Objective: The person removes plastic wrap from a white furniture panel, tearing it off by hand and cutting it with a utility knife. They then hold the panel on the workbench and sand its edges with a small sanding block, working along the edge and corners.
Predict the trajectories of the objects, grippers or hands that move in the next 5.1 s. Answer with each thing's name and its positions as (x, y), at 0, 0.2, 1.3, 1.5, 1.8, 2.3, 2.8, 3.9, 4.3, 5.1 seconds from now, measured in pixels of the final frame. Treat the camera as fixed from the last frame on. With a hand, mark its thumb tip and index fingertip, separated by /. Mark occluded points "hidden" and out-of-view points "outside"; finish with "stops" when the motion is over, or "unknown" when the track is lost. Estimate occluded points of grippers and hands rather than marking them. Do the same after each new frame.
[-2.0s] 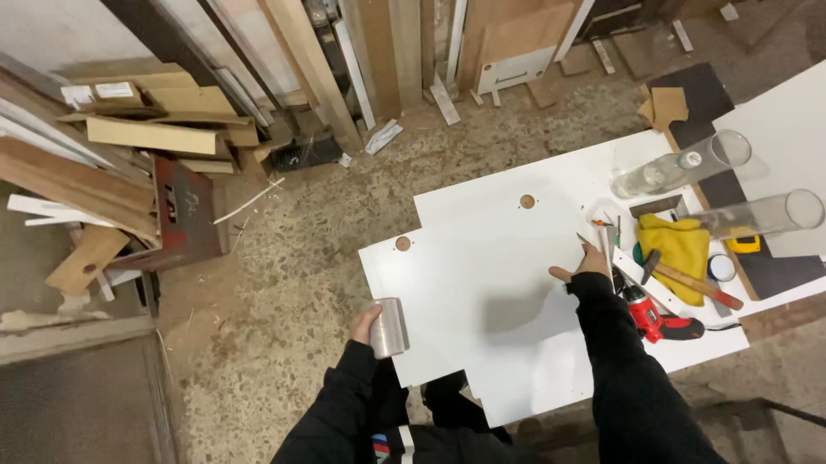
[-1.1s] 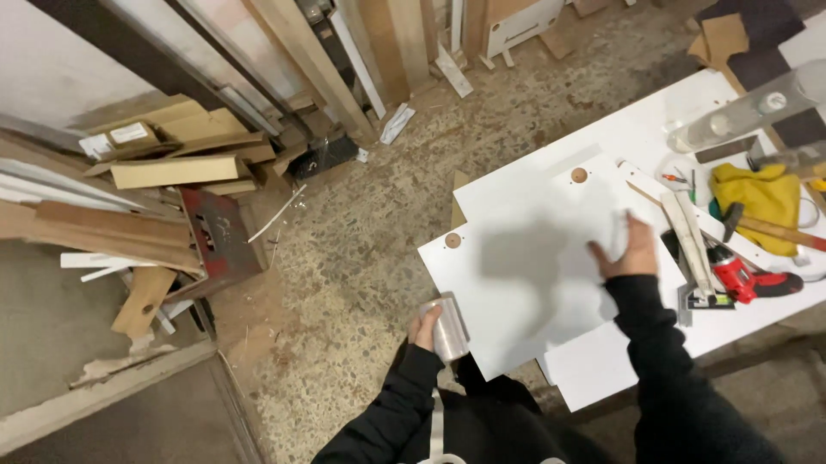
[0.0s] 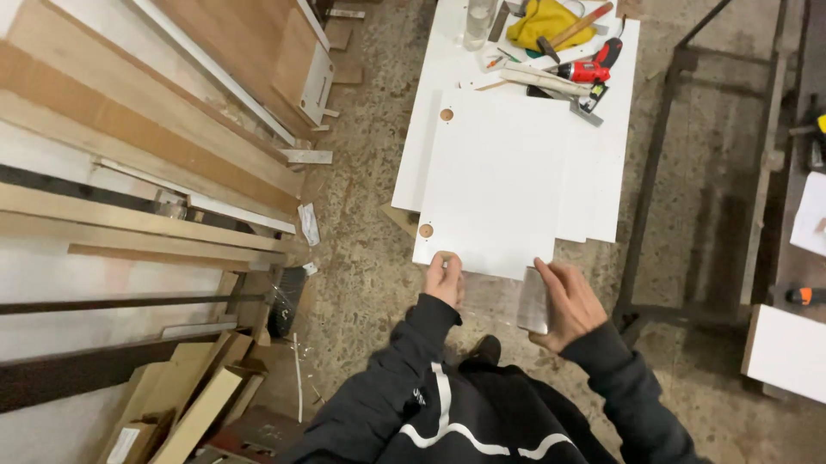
roll of clear plastic wrap: (536, 300) (507, 273) (571, 261) (560, 270) hidden hidden hidden (364, 251) (404, 255) (426, 209)
left hand: (455, 258)/(456, 263) (445, 244)/(444, 247) (403, 244)/(402, 243) (403, 241)/(402, 238) (404, 225)/(406, 198) (413, 217)/(434, 218) (411, 214)/(427, 215) (408, 216)/(427, 219) (389, 205)/(426, 206) (404, 214)/(432, 203)
right hand: (529, 327)/(543, 257) (507, 299)/(506, 232) (591, 279)/(576, 245) (570, 284)/(562, 250) (549, 303)/(554, 260) (517, 286)/(519, 289) (455, 301)/(462, 297) (361, 259)/(380, 253) (402, 268)/(404, 262) (431, 225)/(428, 190)

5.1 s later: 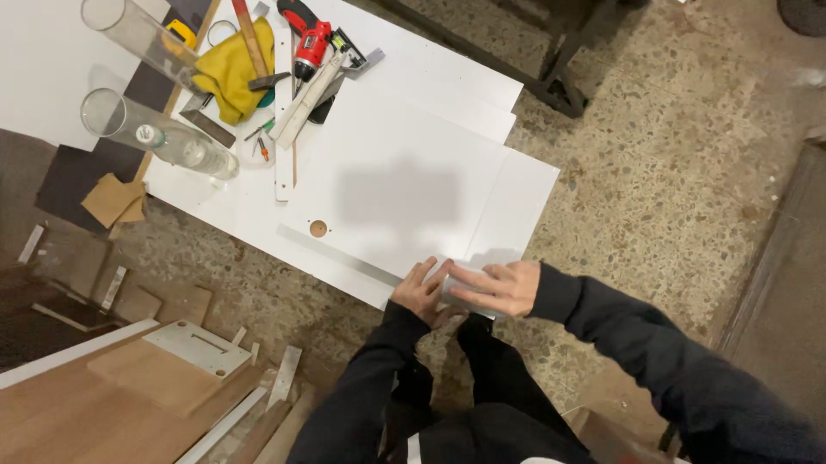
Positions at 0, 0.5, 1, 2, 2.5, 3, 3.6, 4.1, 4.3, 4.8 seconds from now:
pair of white furniture panels with hinge holes: (416, 193) (416, 193) (416, 193) (416, 193) (416, 193) (416, 193) (416, 193) (416, 193) (416, 193) (469, 164)
roll of clear plastic wrap: (472, 289) (542, 110) (575, 63) (466, 325) (490, 322) (503, 229) (563, 39) (516, 233) (505, 282) (483, 371)
left hand: (456, 303)/(452, 268) (451, 276)/(458, 261) (453, 272)/(465, 258) (451, 263)/(469, 249) (452, 309)/(478, 279) (452, 293)/(464, 225) (449, 306)/(464, 233) (441, 307)/(463, 231) (441, 305)/(464, 231) (492, 277)/(510, 200)
right hand: (490, 284)/(453, 284) (533, 164)/(507, 167) (581, 115)/(547, 113) (464, 339)/(459, 314) (494, 310)/(477, 306) (503, 253)/(480, 255) (547, 125)/(520, 131) (539, 162)/(507, 153) (522, 222)/(499, 208) (510, 347)/(499, 330)

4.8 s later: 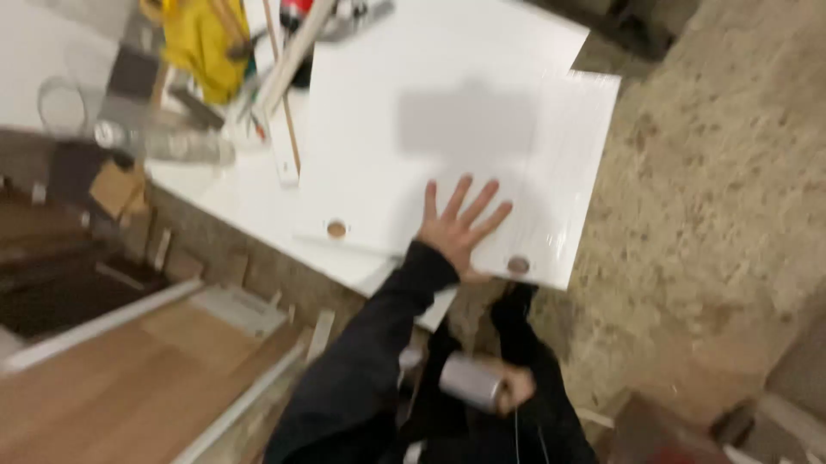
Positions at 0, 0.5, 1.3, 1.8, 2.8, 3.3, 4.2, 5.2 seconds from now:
pair of white furniture panels with hinge holes: (452, 161) (405, 188) (429, 162) (429, 134) (298, 140) (299, 156) (308, 152) (303, 147)
roll of clear plastic wrap: (472, 383) (568, 332) (397, 48) (421, 52) stops
left hand: (480, 285)/(495, 204) (466, 287)/(470, 214) (534, 264)/(510, 238) (489, 226)/(481, 241) (190, 292)/(148, 336) (274, 174)/(165, 168) (307, 188)/(272, 176) (330, 154)/(329, 145)
right hand: (507, 345)/(496, 327) (594, 307)/(571, 287) (439, 26)/(447, 19) (539, 79)/(546, 61) outside (341, 24)/(305, 3) (338, 34)/(327, 43) (309, 75)/(301, 66)

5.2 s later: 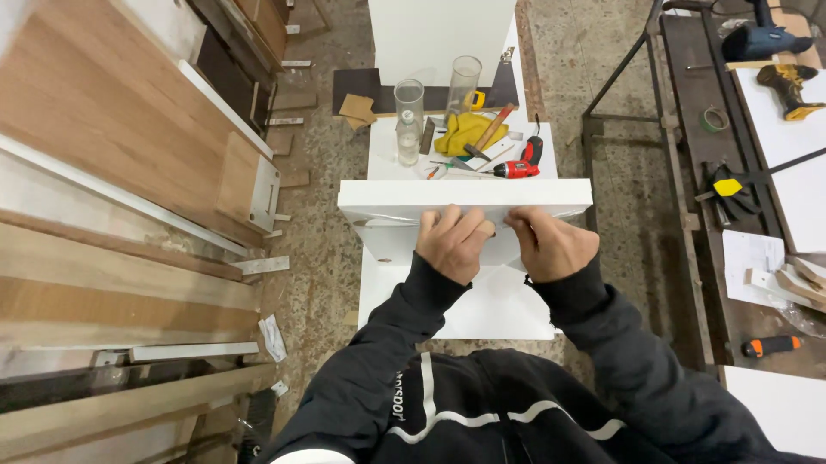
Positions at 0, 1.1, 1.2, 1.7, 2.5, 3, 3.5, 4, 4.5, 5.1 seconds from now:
left hand: (478, 234)/(484, 233) (503, 235)/(514, 225) (500, 236)/(512, 226) (497, 239)/(509, 228) (494, 236)/(497, 229) (492, 239)/(493, 240) (490, 239)/(471, 187) (459, 210)/(455, 151) (336, 207)/(349, 181) (306, 172)/(339, 138)
right hand: (513, 216)/(516, 213) (523, 218)/(536, 210) (520, 218)/(533, 212) (534, 237)/(553, 219) (510, 240)/(517, 223) (515, 262)/(517, 236) (534, 249)/(567, 208) (521, 212)/(530, 189) (543, 214)/(537, 194) (598, 169)/(545, 139)

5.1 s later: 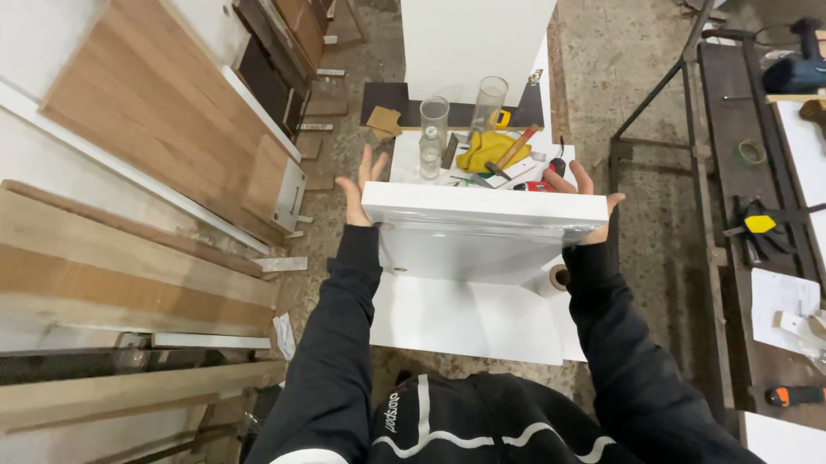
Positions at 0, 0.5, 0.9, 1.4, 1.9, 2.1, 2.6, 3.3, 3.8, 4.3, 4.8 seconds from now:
pair of white furniture panels with hinge holes: (478, 235) (481, 239) (473, 241) (469, 317) (472, 277) (467, 285) (467, 293) (474, 298) (480, 294) (477, 282) (480, 288)
left hand: (333, 179)/(368, 146) (362, 239)/(390, 224) (376, 220)/(367, 223) (375, 278)/(370, 267) (365, 252)/(376, 270) (349, 239)/(362, 267) (309, 263)/(372, 255) (328, 285)/(329, 250) (328, 260)/(334, 249) (331, 249)/(341, 250) (329, 257)/(335, 247)
right hand: (628, 195)/(574, 160) (588, 254)/(569, 229) (554, 225)/(554, 220) (533, 287)/(530, 273) (545, 292)/(542, 294) (546, 293)/(537, 306) (579, 279)/(576, 272) (605, 286)/(599, 270) (587, 298)/(606, 285) (583, 285)/(610, 268) (579, 294)/(614, 284)

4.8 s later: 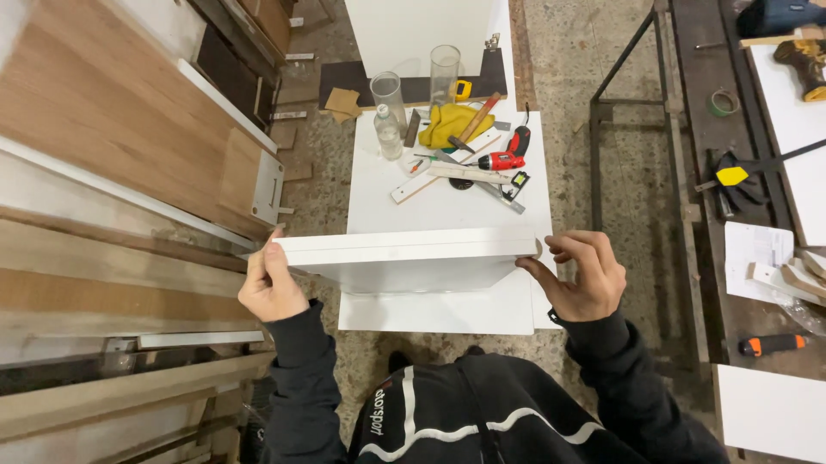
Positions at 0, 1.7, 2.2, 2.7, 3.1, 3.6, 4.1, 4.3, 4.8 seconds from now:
pair of white furniture panels with hinge holes: (413, 260) hidden hidden hidden (474, 282) (489, 286) stops
sanding block with pale sandpaper: hidden outside outside outside (711, 346) (681, 381) (675, 362) (673, 368) (673, 383)
right hand: (522, 258)/(553, 243) outside outside outside (697, 333)/(716, 334) (720, 336)/(662, 315) (695, 354)/(672, 331) (692, 357)/(671, 335) (693, 368)/(680, 359)

